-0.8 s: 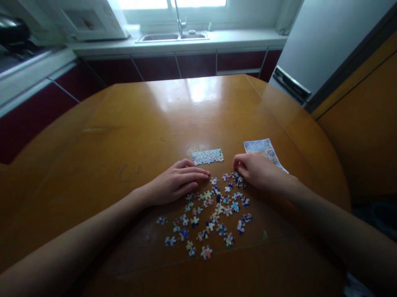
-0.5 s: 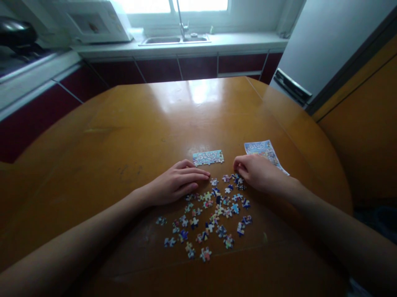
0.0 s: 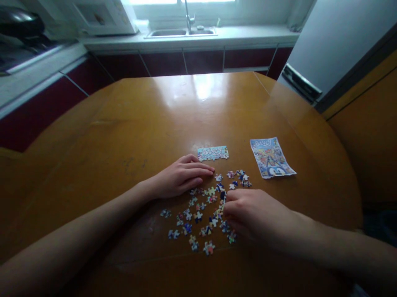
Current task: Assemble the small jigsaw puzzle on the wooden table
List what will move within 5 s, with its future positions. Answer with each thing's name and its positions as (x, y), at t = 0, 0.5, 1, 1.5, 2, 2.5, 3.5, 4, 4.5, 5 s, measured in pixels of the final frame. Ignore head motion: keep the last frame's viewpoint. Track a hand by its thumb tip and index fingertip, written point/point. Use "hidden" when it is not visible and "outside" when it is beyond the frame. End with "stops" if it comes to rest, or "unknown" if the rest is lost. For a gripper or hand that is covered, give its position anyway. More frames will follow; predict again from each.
small jigsaw puzzle piece: (166, 214) (166, 214) (166, 214) (166, 214) (166, 214) (166, 214) (166, 214) (166, 214) (166, 214) (186, 198)
left hand: (202, 181)/(216, 174) (201, 181)/(215, 174) (202, 182)/(216, 175) (202, 182)/(216, 175) (201, 182)/(215, 175) (202, 183)/(215, 176) (201, 181)/(215, 176) (197, 173)/(207, 172) (194, 190)/(193, 190) (168, 209)/(171, 220)
right hand: (230, 218)/(237, 227) (225, 224)/(229, 226) (231, 214)/(235, 220) (230, 222)/(234, 228) (232, 224)/(232, 230) (236, 211)/(235, 218) (233, 170)/(235, 175) (236, 162)/(235, 165) (237, 162)/(236, 165) (239, 157)/(239, 162)

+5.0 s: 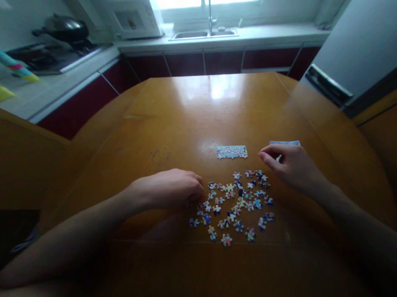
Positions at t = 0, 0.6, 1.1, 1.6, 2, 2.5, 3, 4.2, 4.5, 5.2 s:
small jigsaw puzzle piece: (206, 190) (231, 174) (232, 181) (235, 175) (232, 177) (241, 159) (243, 158) (243, 159) (243, 158) (244, 155)
left hand: (190, 197)/(193, 208) (227, 176)/(229, 174) (234, 185)/(227, 176) (232, 185)/(232, 180) (230, 182)/(232, 181) (224, 176)/(229, 171) (220, 173)/(224, 174) (220, 172)/(224, 174) (225, 165)/(233, 159) (234, 160)/(244, 157)
right hand: (261, 156)/(259, 161) (236, 183)/(235, 184) (234, 184)/(234, 180) (238, 179)/(237, 174) (237, 179)/(236, 179) (248, 165)/(245, 167) (248, 160)/(246, 165) (251, 158)/(242, 162) (250, 161)/(241, 164) (237, 183)/(242, 158)

